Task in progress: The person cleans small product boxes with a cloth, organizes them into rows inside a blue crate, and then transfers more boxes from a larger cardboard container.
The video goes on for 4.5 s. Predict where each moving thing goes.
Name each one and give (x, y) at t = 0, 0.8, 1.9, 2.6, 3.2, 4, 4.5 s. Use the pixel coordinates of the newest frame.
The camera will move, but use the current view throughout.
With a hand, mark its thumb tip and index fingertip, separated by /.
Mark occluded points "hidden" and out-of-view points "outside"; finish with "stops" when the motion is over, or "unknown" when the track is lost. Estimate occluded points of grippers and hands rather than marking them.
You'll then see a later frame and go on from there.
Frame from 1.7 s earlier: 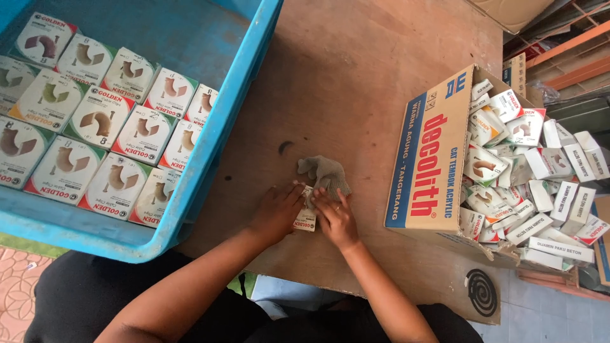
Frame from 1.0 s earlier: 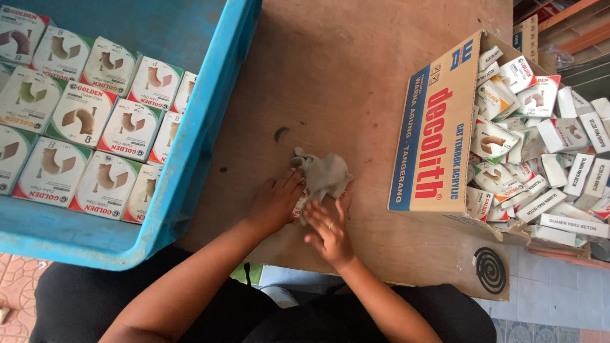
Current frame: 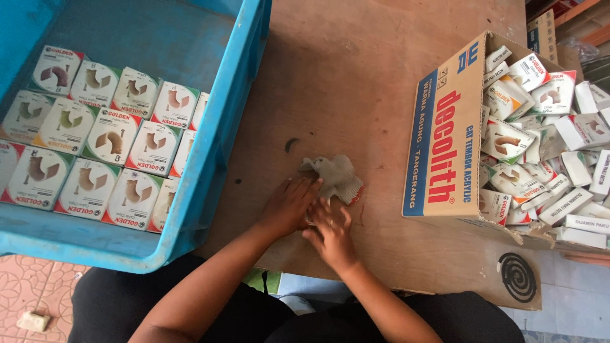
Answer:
right hand: (303, 233)/(307, 210) (313, 211)/(317, 193) (300, 216)/(305, 193) (299, 232)/(303, 204) (306, 230)/(308, 200) (323, 224)/(327, 202) (303, 221)/(312, 198)

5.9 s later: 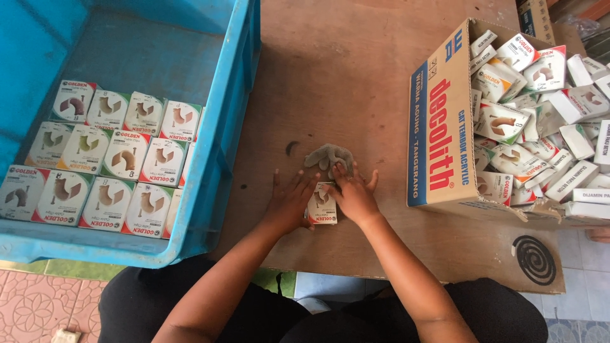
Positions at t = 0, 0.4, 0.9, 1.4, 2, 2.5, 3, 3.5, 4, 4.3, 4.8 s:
small white Golden cable clip box: (322, 203) (322, 204) (323, 204) (322, 203) (331, 209) (352, 209) (353, 213) (176, 102) (3, 78) (12, 79) (48, 130)
left hand: (314, 231)/(318, 175) (312, 227)/(317, 181) (312, 227)/(316, 182) (309, 226)/(318, 182) (320, 241)/(327, 183) (344, 241)/(344, 184) (342, 257)/(343, 168) (162, 166)/(134, 29) (21, 129)/outside (10, 117)/outside (31, 140)/(46, 99)
right hand: (325, 187)/(333, 170) (317, 226)/(318, 177) (326, 232)/(322, 182) (327, 230)/(325, 185) (337, 243)/(334, 188) (362, 241)/(351, 186) (361, 248)/(356, 174) (206, 163)/(175, 49) (10, 116)/outside (25, 108)/(6, 49) (42, 142)/(36, 97)

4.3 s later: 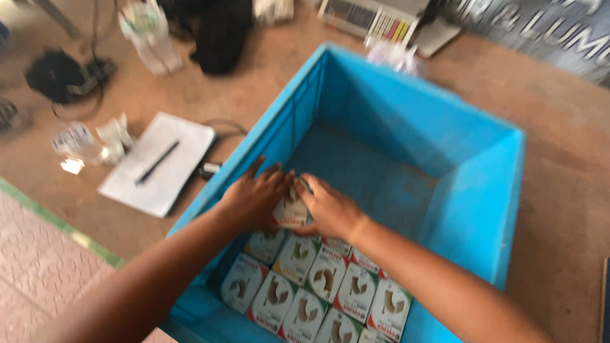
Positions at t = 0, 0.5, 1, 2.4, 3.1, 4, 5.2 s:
small white Golden cable clip box: (293, 206) (276, 230) (275, 243) (269, 243) stops
left hand: (276, 232)/(292, 176) (257, 231)/(279, 201) (264, 232)/(267, 221) (295, 239)/(305, 190) outside/(496, 287) outside outside
right hand: (295, 233)/(296, 181) (275, 246)/(280, 204) (269, 256)/(280, 218) (304, 244)/(323, 197) outside/(552, 334) outside outside

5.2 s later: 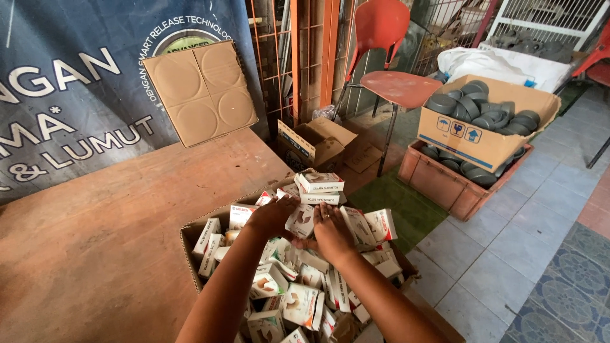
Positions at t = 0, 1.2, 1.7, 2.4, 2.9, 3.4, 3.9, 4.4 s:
small white Golden cable clip box: (301, 221) (300, 221) (289, 236) outside outside outside outside outside
left hand: (296, 247)/(296, 205) (292, 246)/(302, 200) (277, 265)/(287, 217) outside outside outside outside outside
right hand: (293, 251)/(317, 210) (291, 247)/(316, 205) (280, 264)/(300, 222) outside outside outside outside outside

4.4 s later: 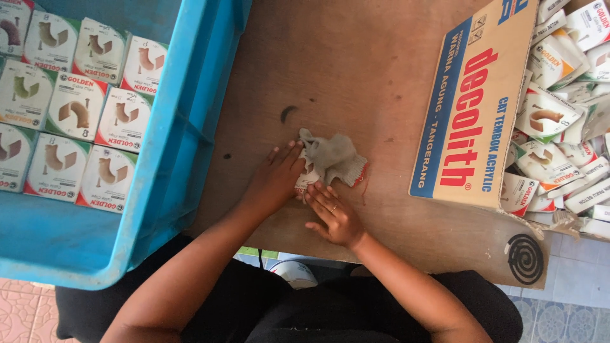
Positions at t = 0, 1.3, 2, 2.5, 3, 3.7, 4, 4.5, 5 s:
gray cloth glove: (334, 157) (333, 158) (335, 146) (334, 147) (334, 144) stops
left hand: (299, 195)/(303, 162) (292, 196)/(300, 146) (288, 194)/(293, 142) stops
right hand: (303, 225)/(304, 197) (287, 224)/(295, 187) (281, 201)/(296, 165) (277, 207)/(292, 167) (283, 191)/(295, 157) (287, 184)/(295, 155) (286, 190)/(293, 159) (285, 179)/(294, 149) (295, 185)/(310, 151)

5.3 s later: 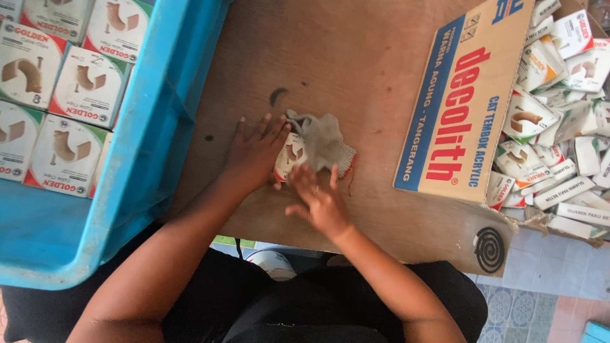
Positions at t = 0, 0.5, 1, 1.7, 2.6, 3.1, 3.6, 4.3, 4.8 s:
gray cloth glove: (324, 142) (326, 138) (322, 140) (323, 132) (321, 131) (322, 126) stops
right hand: (285, 213)/(289, 175) (281, 199)/(289, 164) (268, 211)/(275, 169) (279, 182)/(291, 148) (269, 179)/(280, 146) (272, 162)/(285, 133) (272, 176)/(286, 141) (282, 162)/(298, 133) (283, 164)/(300, 136)

